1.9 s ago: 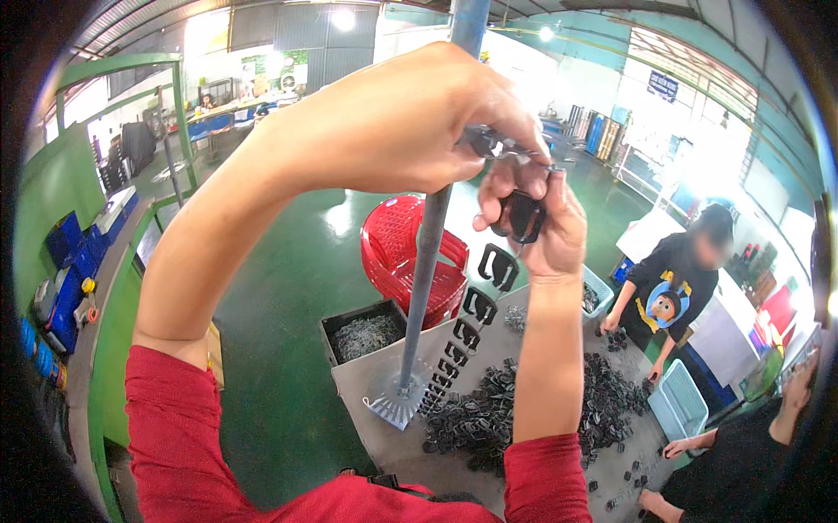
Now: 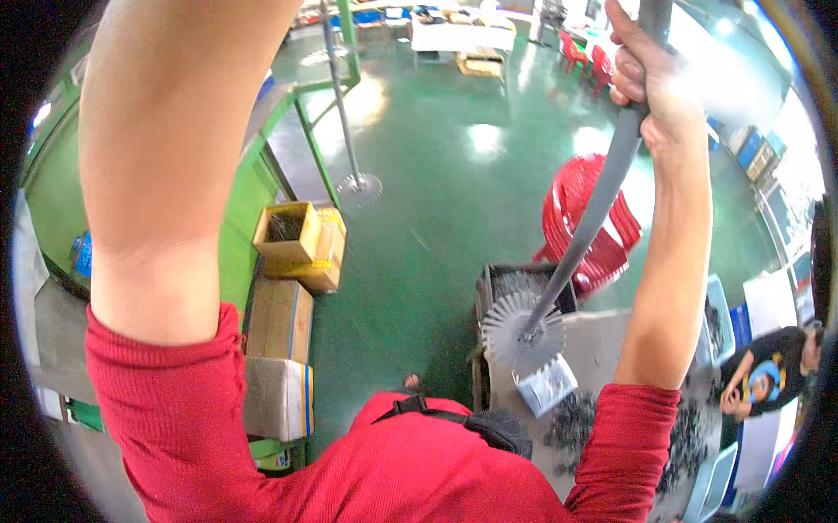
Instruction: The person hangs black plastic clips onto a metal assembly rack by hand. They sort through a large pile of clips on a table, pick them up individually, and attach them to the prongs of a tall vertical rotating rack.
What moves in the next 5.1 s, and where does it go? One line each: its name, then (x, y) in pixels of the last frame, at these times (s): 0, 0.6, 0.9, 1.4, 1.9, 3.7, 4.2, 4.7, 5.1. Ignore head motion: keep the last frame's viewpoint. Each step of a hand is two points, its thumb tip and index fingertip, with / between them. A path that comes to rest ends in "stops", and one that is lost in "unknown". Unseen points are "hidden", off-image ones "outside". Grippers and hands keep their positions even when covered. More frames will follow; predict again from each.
metal rack pole with pronged discs: (609, 183) (422, 97) (388, 124) (349, 121) (332, 130) (317, 155) stops
right hand: (611, 14)/(616, 45) (404, 89)/(401, 94) (382, 133)/(379, 135) (345, 133)/(341, 129) (336, 138)/(332, 136) (467, 321)/(474, 315) (486, 410)/(488, 408) (496, 469)/(497, 467) (499, 464)/(502, 462)

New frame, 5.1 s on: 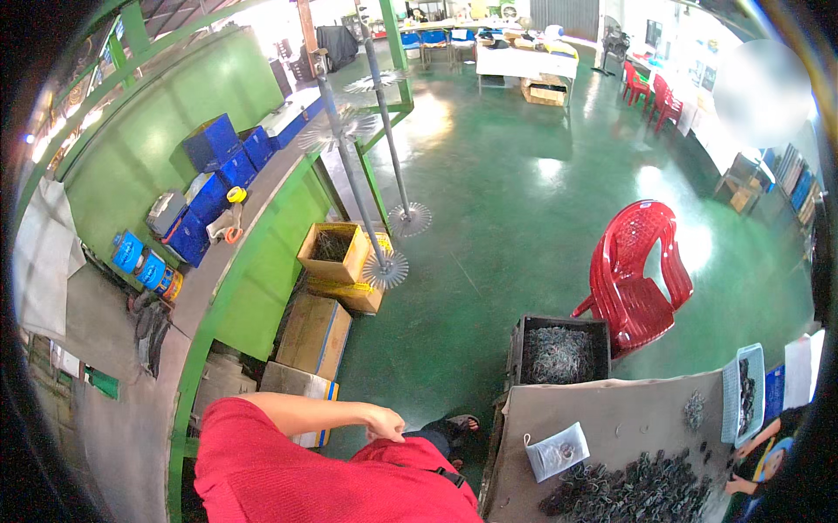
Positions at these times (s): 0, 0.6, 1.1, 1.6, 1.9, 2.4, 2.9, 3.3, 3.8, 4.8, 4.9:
heap of black plastic clips: (628, 492) (628, 492) (628, 492) (628, 492) (628, 492) (635, 506) (646, 506) (658, 504) (656, 511) stops
left hand: (401, 445)/(391, 444) (429, 431)/(420, 420) (478, 396)/(469, 390) (549, 464)/(550, 461) (575, 455)/(573, 440) (604, 476)/(599, 463) (636, 495)/(634, 480) (653, 502)/(650, 486) (628, 441)/(641, 430) (611, 414)/(626, 399) (611, 414)/(627, 400)
right hand: (492, 515)/(496, 514) (514, 493)/(516, 490) (510, 500)/(512, 499) (502, 510)/(502, 509) (551, 513)/(527, 510) outside/(586, 516) outside outside outside (698, 416)/(705, 416) (701, 414)/(708, 414)

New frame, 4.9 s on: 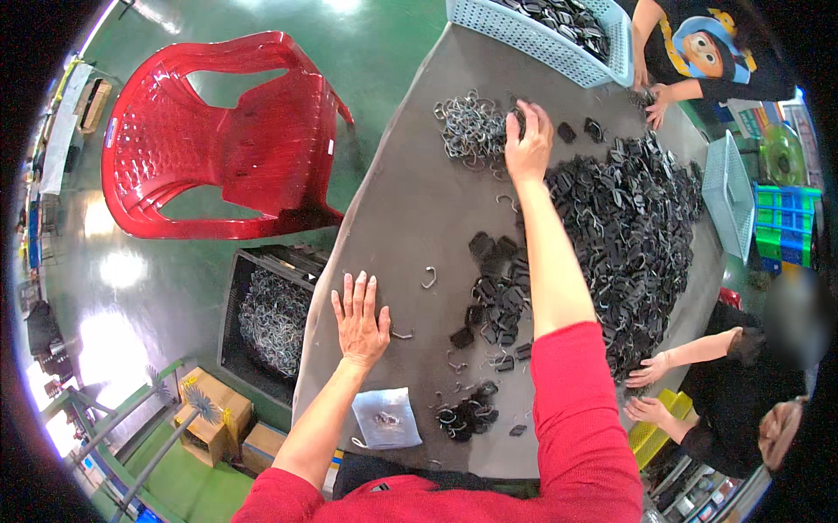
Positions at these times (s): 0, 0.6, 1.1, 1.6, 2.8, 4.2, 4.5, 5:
pale blue pouch with loop: (386, 418) (386, 418) (386, 418) (386, 418) (386, 418) (357, 415) (351, 417) (348, 413)
bunch of silver metal hooks: (471, 129) (463, 148) (448, 184) (415, 222) (395, 263) (367, 333) stops
left hand: (383, 310)/(370, 278) (386, 204)/(380, 173) (456, 129)/(455, 101) (424, 188)/(437, 168) (413, 208)/(425, 178) (341, 412)/(328, 395) (336, 417)/(323, 398) (331, 415)/(312, 397)
right hand: (510, 116)/(522, 102) (434, 145)/(428, 130) (489, 137)/(492, 117) (426, 197)/(436, 174) (423, 206)/(429, 180) (404, 364)/(433, 344) (419, 363)/(448, 345) (494, 391)/(497, 377)

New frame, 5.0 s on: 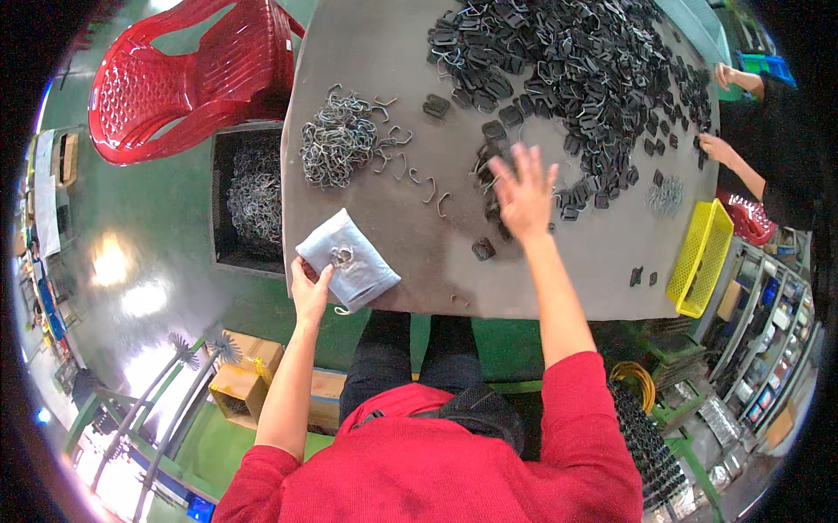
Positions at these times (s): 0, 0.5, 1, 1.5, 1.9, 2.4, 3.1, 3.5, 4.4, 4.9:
bunch of silver metal hooks: (339, 137) (339, 137) (339, 137) (339, 137) (339, 137) (339, 137) (339, 137) (339, 137) (343, 159) (295, 176)
left hand: (330, 268)/(307, 256) (422, 258)/(419, 221) (520, 210)/(521, 188) (520, 165)/(523, 143) (493, 221)/(496, 198) (506, 215)/(505, 196) (432, 164)/(434, 149) (469, 312)/(492, 292) (331, 124)/(338, 106) (330, 244)/(323, 245)
right hand: (500, 182)/(495, 160) (525, 236)/(540, 217) (536, 205)/(544, 174) (531, 206)/(530, 199) (587, 156)/(583, 149) (530, 200)/(544, 177) (437, 221)/(449, 187) (514, 245)/(522, 220) (342, 120)/(346, 91) (292, 180)/(281, 154)

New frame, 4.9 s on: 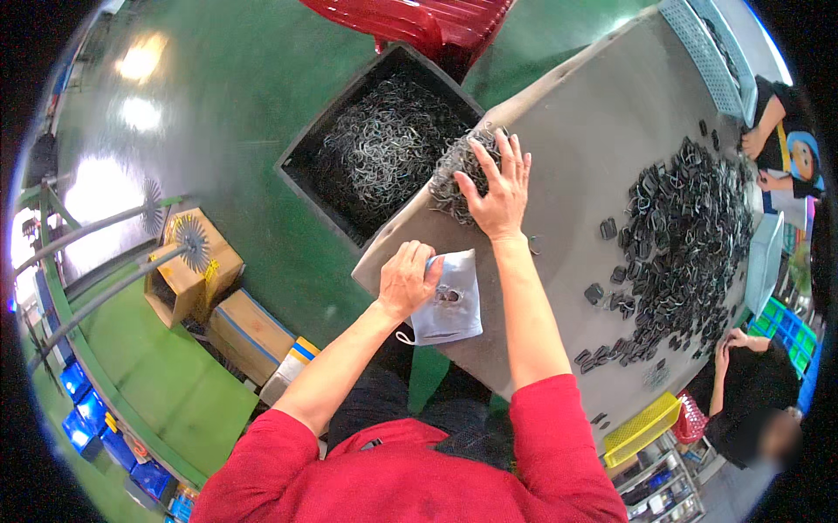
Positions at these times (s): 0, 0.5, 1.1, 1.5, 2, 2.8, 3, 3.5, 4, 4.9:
pale blue pouch with loop: (445, 297) (425, 306) (436, 301) (461, 270) stops
black plastic clip: (605, 424) (605, 424) (605, 424) (605, 424) (605, 424) (639, 330) (594, 284) (590, 273) (636, 339) (564, 312)
black plastic clip: hidden hidden hidden hidden hidden hidden hidden (581, 252) (658, 331) (564, 312)
left hand: (441, 259)/(431, 254) (414, 270)/(406, 269) (420, 243)/(414, 245) (519, 337)/(542, 310) (619, 342)/(641, 326) (623, 325)/(618, 311) (585, 275)/(585, 273) (575, 259)/(578, 258) (627, 323)/(627, 319) (566, 312)/(555, 294)
right hand: (459, 174)/(475, 142) (510, 213)/(540, 196) (486, 254)/(521, 226) (569, 404)/(588, 403) (593, 422)/(602, 422) (636, 332)/(635, 323) (606, 279)/(605, 272) (586, 259)/(593, 252) (667, 335)/(666, 326) (570, 293)/(590, 278)

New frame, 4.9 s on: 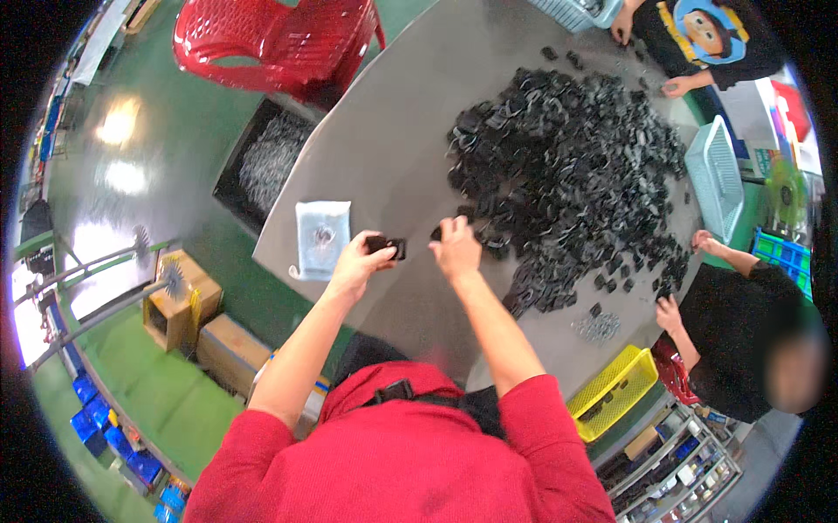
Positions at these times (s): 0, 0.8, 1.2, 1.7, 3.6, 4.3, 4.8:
black plastic clip: (382, 246) (424, 231) (439, 210) hidden hidden hidden hidden
black plastic clip: (395, 250) (455, 233) (483, 237) (509, 264) hidden hidden hidden
left hand: (392, 248)/(385, 236) (439, 232)/(433, 223) (433, 194)/(445, 201) (499, 65)/(497, 65) (476, 237)/(483, 240) (470, 350)/(462, 351) (437, 399)/(439, 392)
right hand: (434, 243)/(448, 225) (474, 232)/(467, 231) (490, 237)/(482, 238) (516, 262)/(510, 264) (483, 478)/(480, 474) unknown

